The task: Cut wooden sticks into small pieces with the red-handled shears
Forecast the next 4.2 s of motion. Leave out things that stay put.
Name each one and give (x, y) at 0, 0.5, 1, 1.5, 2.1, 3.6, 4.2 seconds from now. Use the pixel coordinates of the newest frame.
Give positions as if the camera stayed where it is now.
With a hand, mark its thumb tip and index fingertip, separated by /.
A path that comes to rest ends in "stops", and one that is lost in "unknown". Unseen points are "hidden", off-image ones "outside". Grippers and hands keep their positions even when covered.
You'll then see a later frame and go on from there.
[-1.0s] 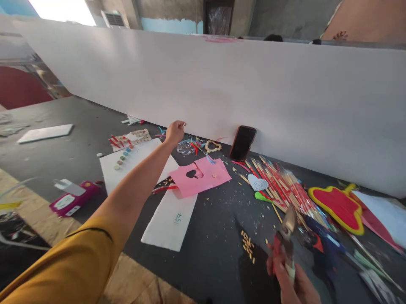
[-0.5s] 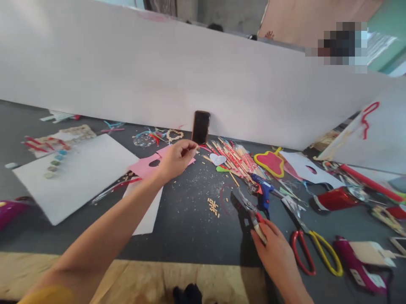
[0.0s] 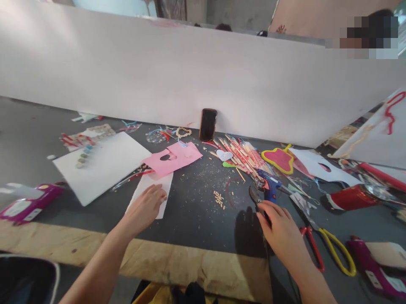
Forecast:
small white foam board: (151, 194) (155, 226) (159, 216) stops
short wooden stick: (205, 168) (208, 201) (222, 200) (222, 202) (221, 203) (222, 201) (222, 198)
small wooden stick piece: hidden (231, 192) (225, 200) (224, 203) (223, 204) (224, 202) (229, 202)
left hand: (163, 197)/(167, 200) (204, 202)/(208, 206) (223, 199)/(223, 201) (224, 203)/(224, 206) (225, 203)/(225, 207) (225, 201)/(223, 206) (223, 198)/(223, 204)
right hand: (259, 214)/(256, 205) (234, 192)/(232, 193) (228, 199)/(226, 202) (227, 202)/(224, 202) (225, 202)/(223, 205) (225, 199)/(224, 203) (233, 202)/(229, 200)

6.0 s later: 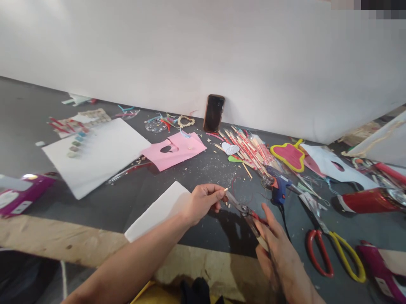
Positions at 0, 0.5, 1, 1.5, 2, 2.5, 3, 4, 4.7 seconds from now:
short wooden stick: (226, 190) (227, 194) (227, 196) (227, 196) (228, 204) (229, 201) stops
left hand: (227, 191)/(227, 198) (228, 194)/(229, 202) (229, 197)/(229, 204) (229, 195)/(228, 201) (232, 204)/(227, 215) (232, 203)/(231, 210) (230, 202)/(231, 208) (231, 201)/(231, 207) (230, 200)/(229, 210)
right hand: (266, 242)/(249, 220) (267, 240)/(253, 222) (250, 228)/(256, 211) (257, 226)/(257, 209) (260, 235)/(253, 210) (260, 233)/(255, 213) (260, 235)/(253, 207) (260, 233)/(252, 209) (255, 233)/(255, 212)

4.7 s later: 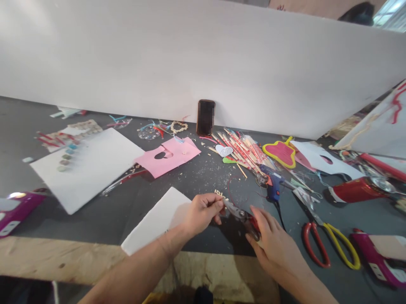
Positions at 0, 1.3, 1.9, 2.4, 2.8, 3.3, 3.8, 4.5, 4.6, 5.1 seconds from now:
right hand: (252, 231)/(250, 210) (254, 234)/(245, 222) (249, 231)/(246, 222) (246, 230)/(245, 210) (252, 230)/(247, 209) (255, 234)/(244, 207) (250, 233)/(242, 210) stops

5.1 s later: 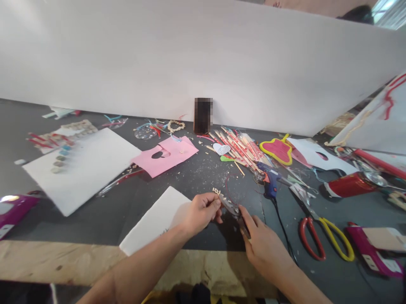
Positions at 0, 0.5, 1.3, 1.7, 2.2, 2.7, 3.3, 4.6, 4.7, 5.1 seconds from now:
red-handled shears: (237, 215) (237, 213) (240, 213) (238, 216) (237, 215) (235, 215) (234, 212) (262, 199) stops
short wooden stick: (220, 198) (219, 196) (221, 198) (221, 198) (222, 197) (218, 196) (220, 197) (214, 185) (213, 184) (216, 186)
left hand: (224, 198)/(222, 209) (222, 195)/(222, 207) (223, 198)/(222, 210) (225, 200)/(222, 212) (224, 198)/(224, 207) (219, 198)/(220, 209) (220, 197)/(220, 209) (214, 182)/(215, 189) (213, 181)/(215, 188) (216, 185)/(215, 188)
right hand: (248, 231)/(240, 207) (246, 228)/(239, 206) (246, 227)/(240, 202) (245, 229)/(238, 205) (243, 226)/(238, 204) (245, 232)/(238, 205) (242, 228)/(235, 208) (218, 127)/(219, 124) (215, 126)/(217, 123) (215, 129)/(216, 126)

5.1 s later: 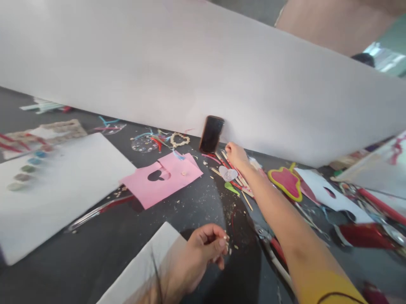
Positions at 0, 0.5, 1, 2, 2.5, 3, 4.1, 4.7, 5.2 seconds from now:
short wooden stick: (226, 239) (233, 255) (229, 256) (234, 261) (236, 261) (224, 242) (229, 249) (232, 256) (234, 261)
small wooden stick piece: (226, 147) hidden hidden (237, 256) (239, 260) (233, 258) (237, 248) (236, 256) (236, 257)
left hand: (228, 239)/(225, 240) (233, 259)/(231, 259) (232, 261)/(229, 253) (237, 264)/(233, 263) (237, 263)/(235, 256) (226, 245)/(222, 243) (231, 251)/(229, 247) (233, 252)/(234, 259) (236, 262)/(235, 263)
right hand: (222, 151)/(224, 148) (269, 264)/(264, 268) outside (243, 265)/(238, 250) (241, 262)/(238, 259) (269, 248)/(241, 243) (242, 253)/(237, 249) (241, 260)/(236, 253) (240, 260)/(238, 249)

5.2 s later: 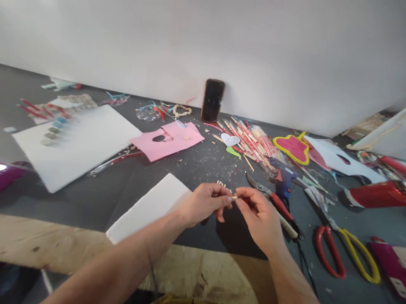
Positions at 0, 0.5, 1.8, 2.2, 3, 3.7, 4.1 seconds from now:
short wooden stick: (232, 198) (223, 180) (230, 191) (230, 194) (231, 195) (234, 202) (228, 177)
left hand: (234, 197)/(233, 201) (225, 181)/(222, 187) (233, 189)/(233, 193) (232, 192)/(232, 194) (233, 192)/(234, 195) (236, 201)/(239, 201) (222, 177)/(228, 177)
right hand: (238, 199)/(236, 192) (239, 198)/(236, 195) (214, 143)/(216, 139) (222, 152)/(223, 153) (226, 157)/(222, 156) (256, 183)/(254, 172) (251, 278)/(243, 255)

